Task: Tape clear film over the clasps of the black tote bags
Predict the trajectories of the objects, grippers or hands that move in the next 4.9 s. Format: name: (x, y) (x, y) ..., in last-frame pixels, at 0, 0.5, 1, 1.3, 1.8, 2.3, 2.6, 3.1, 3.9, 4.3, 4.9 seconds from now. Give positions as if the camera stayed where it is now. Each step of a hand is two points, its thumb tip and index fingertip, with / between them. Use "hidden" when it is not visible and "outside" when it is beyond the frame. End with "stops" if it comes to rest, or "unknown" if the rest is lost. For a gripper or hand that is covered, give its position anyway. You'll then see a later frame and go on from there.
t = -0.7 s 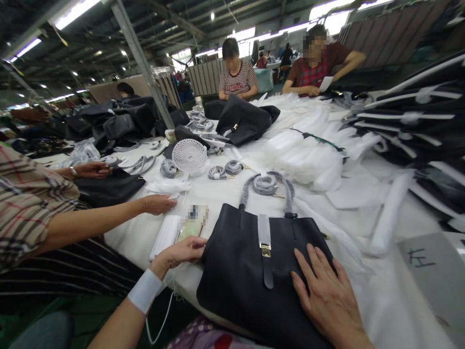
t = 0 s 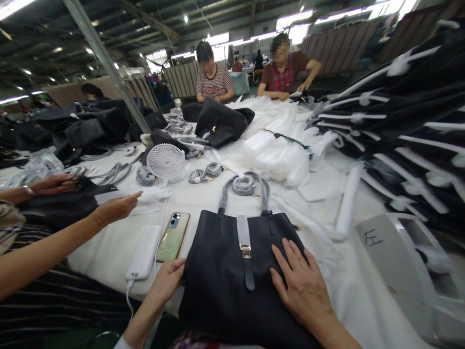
black tote bag with gold clasp: (246, 271) (247, 275) (244, 268) (244, 268) (244, 268) (244, 268) (244, 268) (244, 268) (244, 268) (258, 264) (267, 249)
white foam wrapping sheet: (314, 189) (314, 189) (314, 189) (314, 189) (314, 189) (314, 189) (329, 184) (282, 245) (364, 270) (336, 259) (316, 244)
left hand: (195, 263)/(199, 265) (192, 259)/(194, 264) (265, 278)/(260, 247) (273, 284)/(264, 248) (272, 285)/(273, 254) (270, 280)/(274, 253) (272, 284)/(272, 249) (270, 284)/(268, 252) (269, 280)/(268, 253) (300, 278)/(313, 239) (304, 265)/(293, 246)
right hand: (274, 266)/(274, 245) (275, 268)/(275, 247) (274, 268)/(275, 247) (274, 266)/(274, 246) (278, 247)/(276, 232) (319, 205)/(316, 190) (321, 190)/(322, 190) (286, 259)/(280, 242) (361, 273)/(365, 286) (346, 286)/(340, 284) (330, 271)/(345, 297)

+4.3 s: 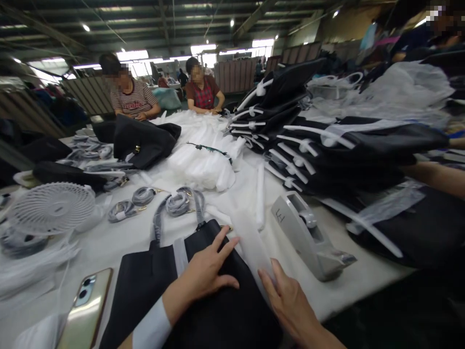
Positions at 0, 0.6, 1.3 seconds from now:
black tote bag with gold clasp: (185, 296) (190, 273) (186, 268)
white foam wrapping sheet: (254, 247) (237, 239) (228, 234)
left hand: (234, 280)/(236, 236) (230, 268)/(221, 253) (231, 264)/(222, 256)
right hand: (263, 269)/(263, 266) (250, 262)/(262, 281) (232, 254)/(235, 259)

